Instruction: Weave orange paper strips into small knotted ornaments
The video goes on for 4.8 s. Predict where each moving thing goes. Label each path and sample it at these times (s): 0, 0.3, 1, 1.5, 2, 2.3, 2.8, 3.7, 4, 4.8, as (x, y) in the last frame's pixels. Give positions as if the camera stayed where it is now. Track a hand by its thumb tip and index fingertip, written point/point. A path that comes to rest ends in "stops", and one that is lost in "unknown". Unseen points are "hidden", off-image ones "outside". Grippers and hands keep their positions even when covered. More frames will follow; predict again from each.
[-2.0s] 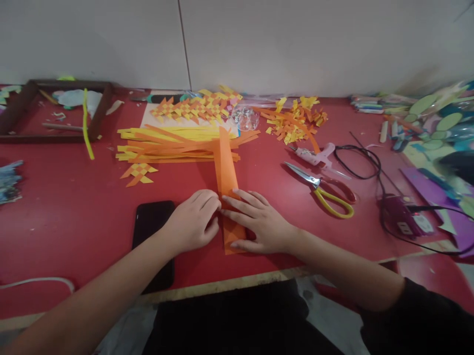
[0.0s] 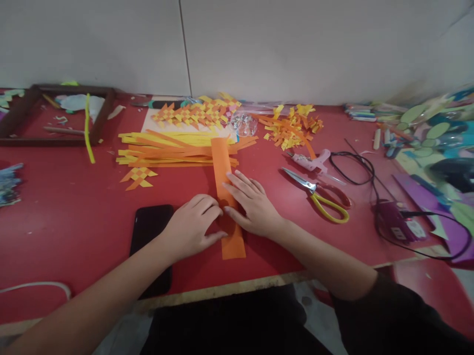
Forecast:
wide orange paper strip: (227, 198) (229, 200) (229, 200) (229, 201) (229, 200) (229, 201) (229, 199) (232, 203) (237, 220) (241, 229)
left hand: (226, 232)/(220, 218) (226, 232)/(224, 213) (225, 234)/(223, 207) (224, 234)/(224, 204) (224, 233)/(224, 204) (224, 234)/(225, 203) (224, 234)/(226, 202) (227, 239)/(228, 209) (239, 256)/(235, 226) (236, 234)/(231, 202)
right hand: (228, 208)/(224, 187) (230, 208)/(225, 186) (228, 207)/(224, 187) (228, 208)/(224, 187) (227, 208)/(225, 187) (227, 208)/(224, 187) (241, 205)/(233, 196) (263, 246)/(243, 238) (249, 221)/(237, 201) (236, 214)/(226, 193)

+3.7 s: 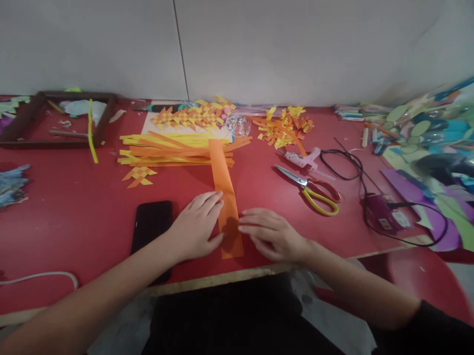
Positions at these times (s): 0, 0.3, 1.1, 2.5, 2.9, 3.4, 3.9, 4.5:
wide orange paper strip: (227, 198) (232, 214) (236, 223) stops
left hand: (223, 231)/(224, 204) (234, 247)/(231, 220) (231, 227)/(226, 197) (233, 230)/(226, 185) (236, 216)/(226, 185) stops
right hand: (256, 237)/(237, 229) (243, 214)/(232, 195) (231, 208)/(222, 190) (252, 219)/(240, 209) (252, 227)/(237, 219) (251, 220)/(236, 205) (239, 194)/(229, 186) (225, 172)/(221, 163)

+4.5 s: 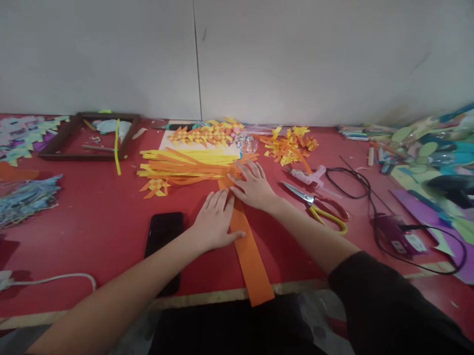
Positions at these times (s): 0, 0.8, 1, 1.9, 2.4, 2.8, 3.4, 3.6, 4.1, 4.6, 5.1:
wide orange paper strip: (244, 238) (262, 217) (265, 216) (247, 217) (249, 261) (255, 258) (254, 263) (252, 265) (252, 261) (240, 239) (233, 233)
left hand: (245, 233)/(233, 197) (184, 168)/(185, 147) (199, 180)/(198, 167) (218, 195)/(215, 193) (226, 207)/(218, 202) (230, 211)/(223, 211) (232, 217)/(226, 220) (230, 215)/(226, 220) (227, 208)/(224, 215) (201, 182)/(198, 189) (231, 212)/(227, 207)
right hand: (234, 186)/(229, 178) (249, 214)/(233, 205) (234, 212)/(231, 201) (239, 203)/(239, 206) (233, 218)/(235, 218) (230, 211)/(234, 213) (231, 212)/(233, 212) (230, 212)/(233, 213) (232, 212)/(234, 214) (235, 216)/(238, 217) (232, 210)/(237, 212)

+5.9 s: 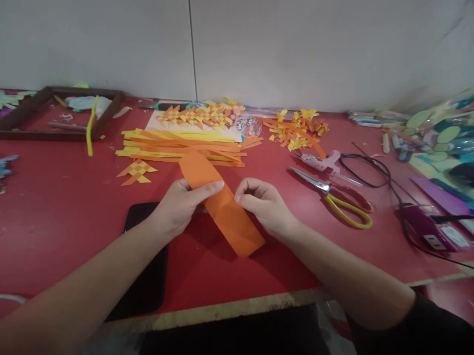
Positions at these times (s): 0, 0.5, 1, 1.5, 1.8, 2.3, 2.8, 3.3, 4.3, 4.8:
wide orange paper strip: (220, 200) (177, 171) (244, 230) (272, 256) (267, 267) (266, 270) (265, 262) (245, 230) (268, 278) (267, 279)
left hand: (224, 183)/(218, 185) (164, 146)/(158, 146) (240, 210)/(237, 214) (232, 198)/(220, 198) (238, 209)/(228, 204) (235, 208)/(224, 218) (229, 196)/(223, 207) (190, 164)/(189, 173) (231, 202)/(225, 213) (232, 202)/(224, 215)
right hand: (234, 198)/(239, 201) (243, 201)/(246, 200) (241, 185)/(238, 192) (235, 193)/(236, 198) (236, 194)/(239, 198) (234, 205)/(237, 206) (236, 202)/(238, 204) stops

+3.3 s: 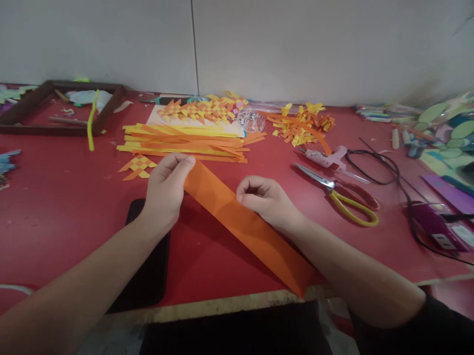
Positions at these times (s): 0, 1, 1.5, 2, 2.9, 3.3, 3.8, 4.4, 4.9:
wide orange paper strip: (248, 227) (271, 275) (270, 276) (248, 227) (200, 176) (156, 150) (204, 210) (244, 228) (270, 234)
left hand: (192, 159)/(191, 168) (234, 198)/(227, 209) (234, 198)/(226, 211) (197, 158)/(197, 165) (189, 148)/(183, 146) (135, 121)/(125, 123) (195, 155)/(196, 154) (231, 187)/(230, 174) (228, 179)/(224, 173)
right hand: (238, 199)/(242, 200) (234, 195)/(238, 197) (237, 196)/(240, 198) (236, 198)/(241, 198) (237, 198)/(243, 198) (252, 190)/(255, 190) (265, 164)/(263, 168) (242, 185)/(232, 183) (248, 193)/(240, 179)

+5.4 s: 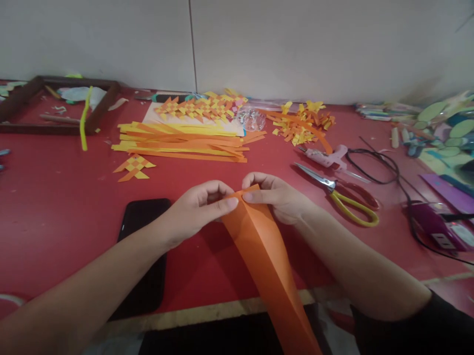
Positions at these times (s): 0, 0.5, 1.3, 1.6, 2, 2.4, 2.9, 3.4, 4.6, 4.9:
wide orange paper strip: (268, 264) (263, 269) (262, 269) (263, 269) (264, 266) (266, 266) (255, 260) (252, 258) (250, 248) (250, 247)
left hand: (241, 202)/(234, 205) (237, 198)/(235, 206) (235, 199)/(234, 206) (236, 199)/(233, 206) (230, 192)/(229, 200) (230, 191)/(227, 198) (232, 188)/(227, 195) (228, 181)/(215, 193) (226, 182)/(226, 183) (233, 190)/(235, 189)
right hand: (244, 197)/(248, 188) (237, 199)/(240, 198) (235, 199)/(241, 200) (235, 201)/(242, 202) (239, 196)/(244, 197) (240, 194)/(246, 198) (244, 181)/(246, 183) (243, 183)/(242, 177) (243, 183)/(240, 174) (246, 179)/(242, 173)

